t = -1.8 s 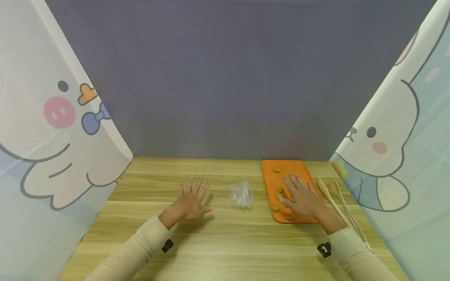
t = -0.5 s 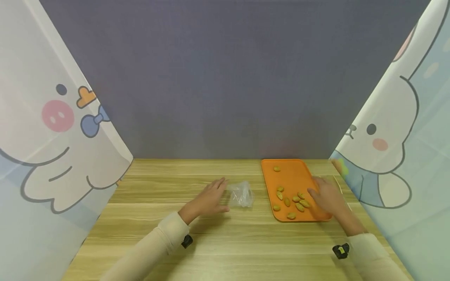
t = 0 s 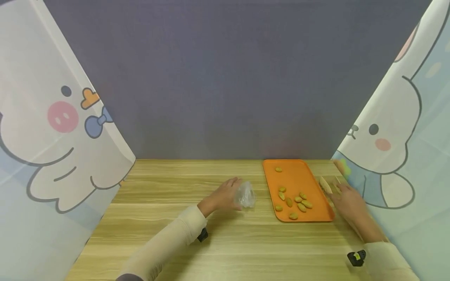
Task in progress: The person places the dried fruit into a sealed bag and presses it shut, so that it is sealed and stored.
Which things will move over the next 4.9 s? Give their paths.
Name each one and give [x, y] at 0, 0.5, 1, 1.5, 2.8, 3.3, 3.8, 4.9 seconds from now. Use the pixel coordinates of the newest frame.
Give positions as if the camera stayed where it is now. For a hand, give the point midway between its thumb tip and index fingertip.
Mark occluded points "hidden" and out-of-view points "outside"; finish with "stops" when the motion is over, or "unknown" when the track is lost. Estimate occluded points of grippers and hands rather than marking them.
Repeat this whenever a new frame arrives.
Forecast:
small clear plastic bag: [245, 195] [246, 195] [247, 195] [247, 195] [241, 187] stops
cream kitchen tongs: [340, 197] [340, 197] [343, 205] [342, 205] [324, 187] [312, 183] [303, 182] [299, 181]
left hand: [242, 197] [247, 198] [248, 199] [247, 199] [239, 190] [234, 190] stops
right hand: [338, 192] [350, 204] [354, 214] [353, 215] [333, 190] [319, 187] [310, 186] [304, 185]

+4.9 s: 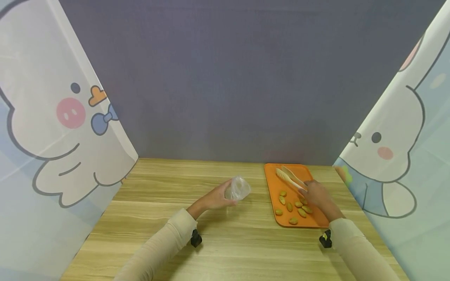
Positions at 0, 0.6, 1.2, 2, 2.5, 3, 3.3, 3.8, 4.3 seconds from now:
cream kitchen tongs: [300, 185] [301, 185] [301, 185] [300, 183] [291, 183] [284, 185] [278, 187] [273, 188] [274, 187]
right hand: [305, 190] [306, 190] [305, 192] [306, 189] [298, 190] [290, 191] [284, 193] [279, 194] [280, 193]

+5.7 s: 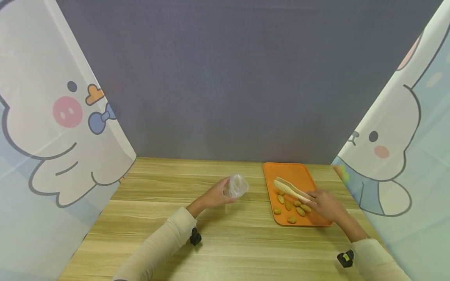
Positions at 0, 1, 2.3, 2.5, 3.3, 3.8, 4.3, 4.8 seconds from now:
cream kitchen tongs: [301, 195] [304, 199] [301, 194] [300, 192] [288, 187] [279, 185] [273, 186] [272, 186]
right hand: [308, 203] [312, 208] [310, 202] [308, 200] [295, 193] [285, 192] [279, 192] [277, 192]

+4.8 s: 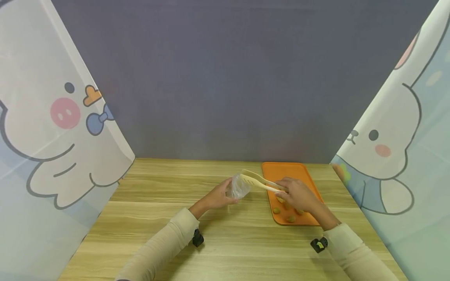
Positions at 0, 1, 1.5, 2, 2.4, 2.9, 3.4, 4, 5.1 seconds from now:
cream kitchen tongs: [271, 186] [279, 185] [288, 189] [295, 195] [299, 200] [300, 203] [300, 203] [300, 202] [293, 189]
right hand: [276, 191] [284, 191] [295, 196] [303, 204] [308, 209] [309, 212] [308, 212] [309, 210] [302, 196]

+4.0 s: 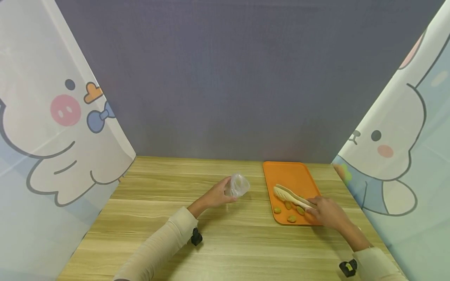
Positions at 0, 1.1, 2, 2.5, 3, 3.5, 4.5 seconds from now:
cream kitchen tongs: [301, 202] [294, 189] [279, 183] [273, 183] [270, 183] [276, 183] [294, 193]
right hand: [310, 210] [303, 197] [284, 190] [278, 190] [275, 190] [281, 190] [302, 200]

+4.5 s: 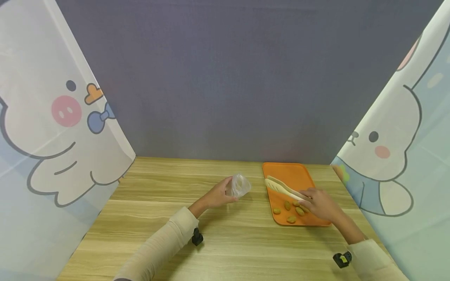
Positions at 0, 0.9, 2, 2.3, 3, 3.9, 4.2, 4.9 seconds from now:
cream kitchen tongs: [293, 194] [298, 205] [299, 212] [299, 214] [299, 212] [296, 198] [294, 193] [286, 188]
right hand: [302, 201] [308, 213] [309, 221] [309, 221] [309, 220] [306, 205] [303, 200] [293, 194]

